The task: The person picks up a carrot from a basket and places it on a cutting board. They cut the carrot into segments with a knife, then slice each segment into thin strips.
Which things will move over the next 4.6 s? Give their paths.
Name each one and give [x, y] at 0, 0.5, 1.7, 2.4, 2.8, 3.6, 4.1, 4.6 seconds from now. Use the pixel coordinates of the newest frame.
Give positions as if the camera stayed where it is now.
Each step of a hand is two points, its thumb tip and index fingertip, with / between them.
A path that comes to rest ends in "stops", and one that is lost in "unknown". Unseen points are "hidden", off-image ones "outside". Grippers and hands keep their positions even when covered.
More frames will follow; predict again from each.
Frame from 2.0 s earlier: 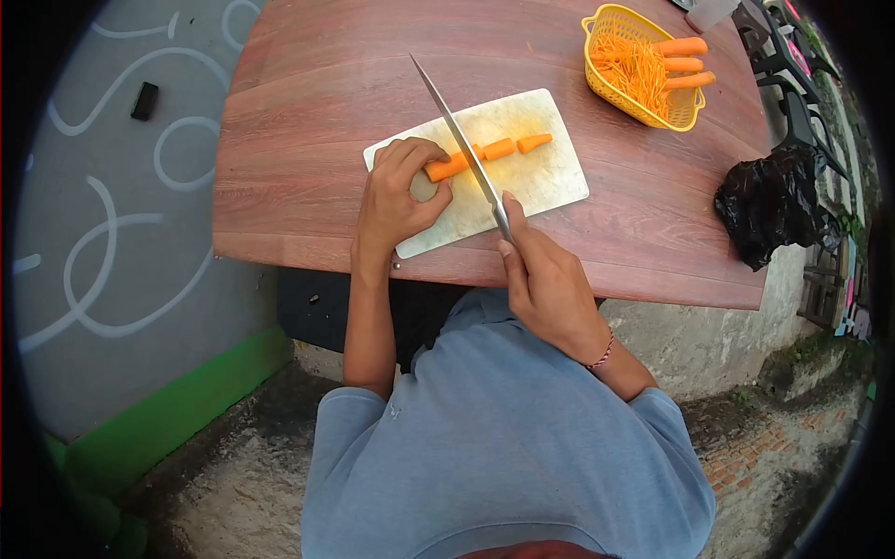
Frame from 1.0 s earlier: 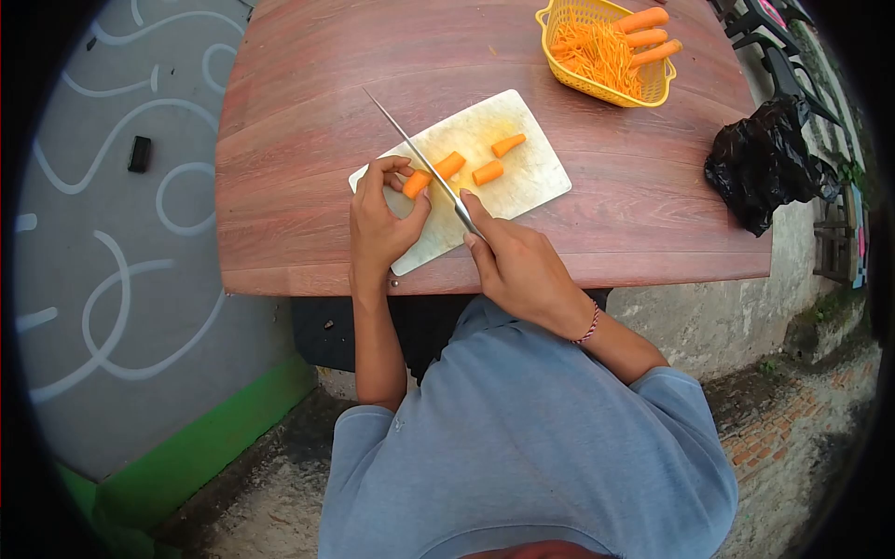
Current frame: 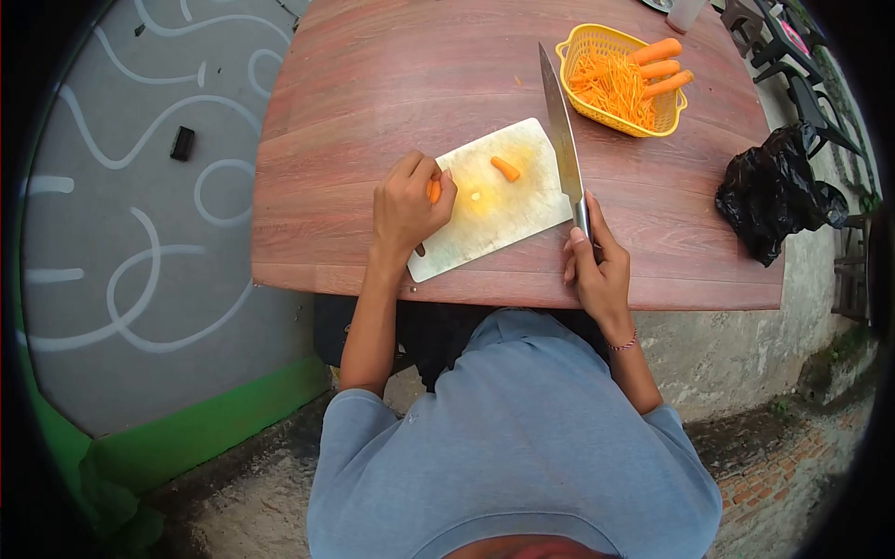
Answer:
large steel kitchen knife: [566, 157] [567, 153] [548, 165] [514, 174] [509, 173] [504, 170] [523, 163] [502, 199]
tapered carrot tip piece: [505, 168] [505, 168] [500, 167] [491, 166] [488, 165] [492, 166] [512, 143] [494, 179]
thick carrot segment: [434, 190] [404, 157] stops
short carrot segment: [448, 161] [419, 141] stops
short carrot segment: [459, 177] [425, 156] stops
left hand: [445, 174]/[433, 179] [399, 123]/[425, 133] [511, 189]/[502, 159] [499, 188]/[497, 179] [499, 188]/[498, 180] [499, 187]/[499, 180] [493, 191]/[492, 175] [483, 205]/[489, 182]
right hand: [572, 234]/[582, 194] [575, 233]/[586, 191] [569, 238]/[571, 199] [552, 244]/[548, 205] [548, 244]/[542, 202] [534, 230]/[530, 190] [554, 235]/[555, 187] [543, 269]/[540, 227]

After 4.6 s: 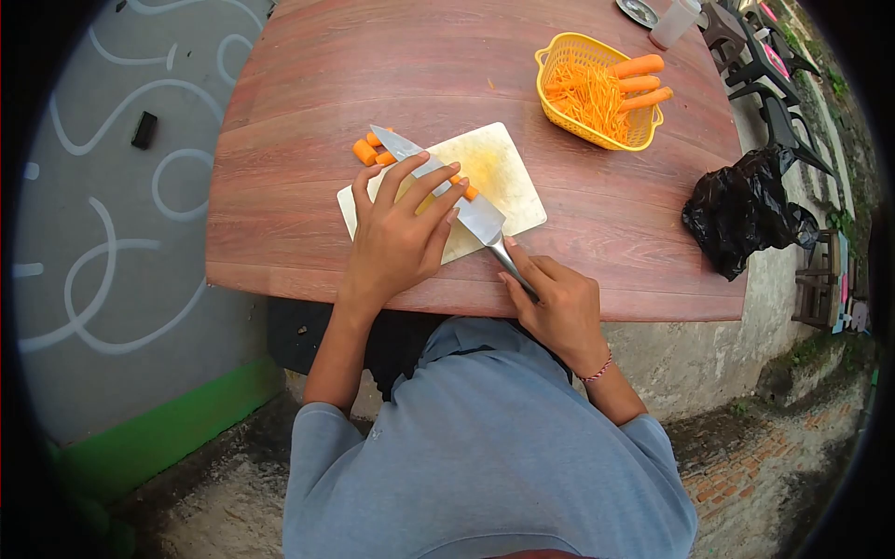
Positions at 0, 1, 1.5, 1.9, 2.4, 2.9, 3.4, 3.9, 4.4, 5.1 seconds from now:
large steel kitchen knife: [467, 207] [501, 208] [466, 207] [457, 205] [442, 176] [456, 176] [458, 199] [444, 173] [458, 156] [458, 197]
tapered carrot tip piece: [464, 189] [441, 187] [447, 188] [446, 187] [439, 183] [446, 186] [446, 188] [441, 171] [447, 189] [448, 191]
left hand: [447, 213]/[455, 189] [429, 213]/[432, 190] [446, 204]/[444, 191] stops
right hand: [507, 280]/[506, 237] [533, 275]/[532, 236] [494, 268]/[486, 225] [481, 280]/[478, 228] [461, 246]/[460, 199] [479, 242]/[479, 201] [479, 266]/[477, 218] [462, 242]/[464, 194] [476, 195]/[468, 164] [474, 262]/[476, 218]

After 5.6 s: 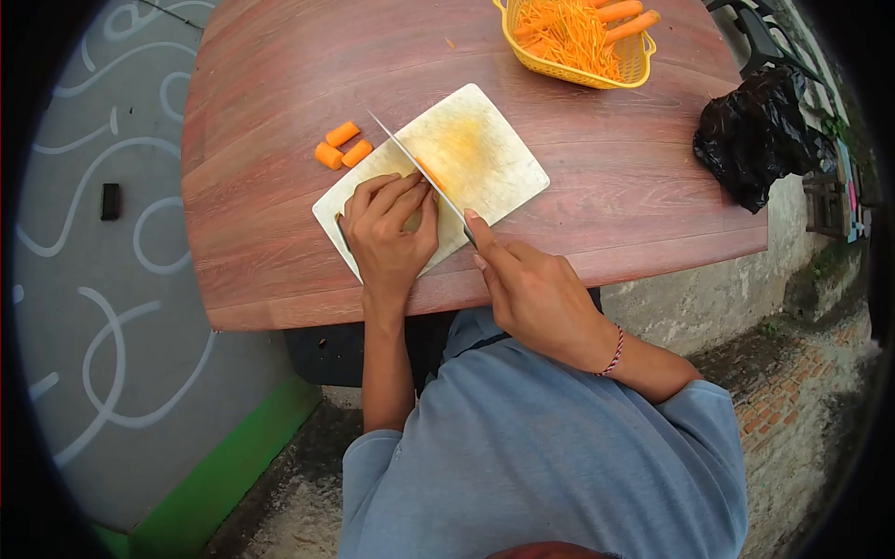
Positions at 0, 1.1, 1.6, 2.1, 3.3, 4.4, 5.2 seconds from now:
large steel kitchen knife: [439, 190] [421, 174] [423, 182] [393, 144] [451, 175] [478, 169] [447, 184]
tapered carrot tip piece: [434, 180] [421, 178] [421, 176] [421, 175] [431, 187] [420, 152] [415, 174]
left hand: [426, 196]/[424, 184] [422, 193]/[420, 183] [421, 194]/[419, 182] [424, 194]/[421, 182] [433, 200]/[427, 178] [417, 168]/[401, 174] [427, 200]/[416, 182]
right hand: [485, 272]/[470, 217] [474, 242]/[459, 193] [476, 258]/[457, 203] [437, 191]/[421, 149] [497, 233]/[482, 187] [522, 233]/[511, 189] [498, 244]/[485, 202]

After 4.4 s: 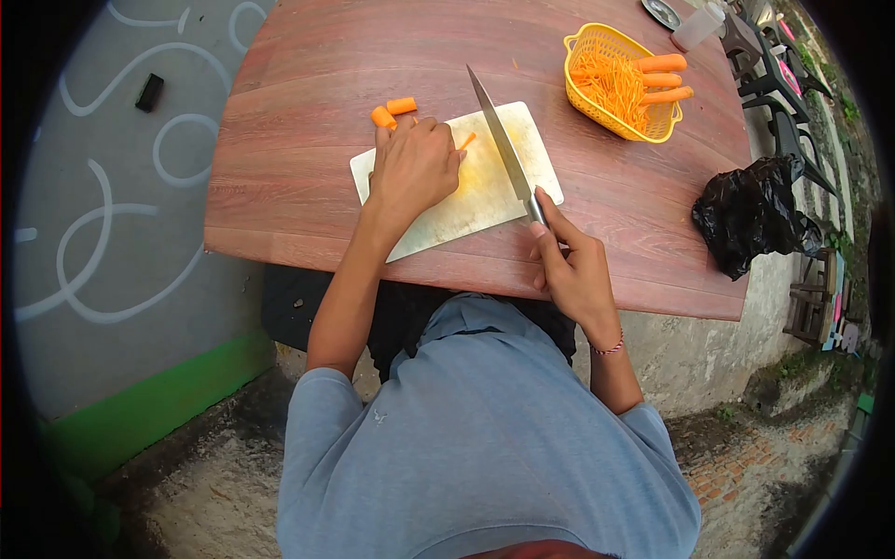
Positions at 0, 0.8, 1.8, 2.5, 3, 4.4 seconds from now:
large steel kitchen knife: [513, 168] [482, 173] [506, 170] [500, 167] [493, 163] [491, 165]
tapered carrot tip piece: [466, 143] [456, 158] [482, 154] [475, 149] stops
left hand: [459, 154]/[444, 155] [460, 183]/[456, 165] [485, 180]/[486, 154] [481, 184]/[472, 155] [482, 187]/[474, 163] [493, 192]/[472, 160]
right hand: [535, 229]/[533, 194] [511, 235]/[508, 199] [531, 229]/[526, 194] [525, 228]/[521, 192] [518, 225]/[512, 189] [505, 231]/[509, 195]

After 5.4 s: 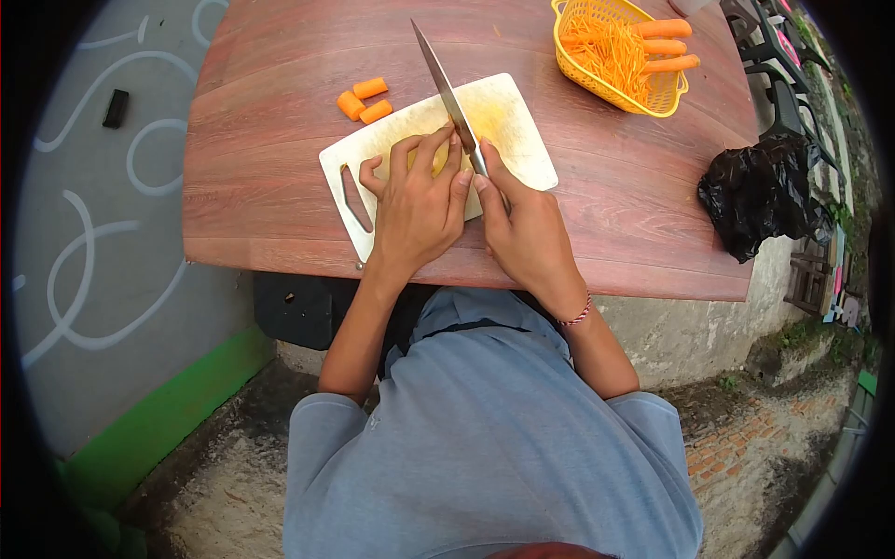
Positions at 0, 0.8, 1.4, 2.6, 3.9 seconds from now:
large steel kitchen knife: [463, 126] [458, 149] [471, 160] [541, 140] [501, 139]
tapered carrot tip piece: [456, 136] [473, 141] [471, 140] [476, 148] [489, 143]
left hand: [467, 176]/[455, 144] [420, 169]/[410, 120] [468, 190]/[462, 149] [472, 170]/[475, 148] [485, 160]/[483, 145]
right hand: [480, 187]/[483, 150] [483, 214]/[478, 172] [512, 245]/[522, 201] [559, 213]/[569, 180] [524, 202]/[523, 176]

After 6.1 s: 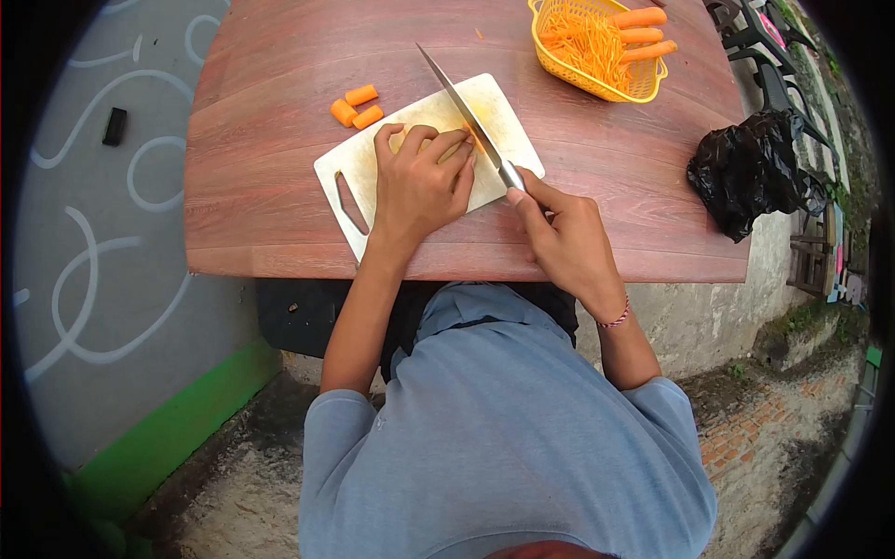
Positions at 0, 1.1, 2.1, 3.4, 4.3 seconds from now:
large steel kitchen knife: [484, 140] [496, 172] [476, 123] [464, 108] [491, 156]
right hand: [513, 196]/[514, 177] [527, 244]/[530, 213] [505, 168]/[498, 162] [494, 152]/[489, 147] [523, 217]/[525, 192]

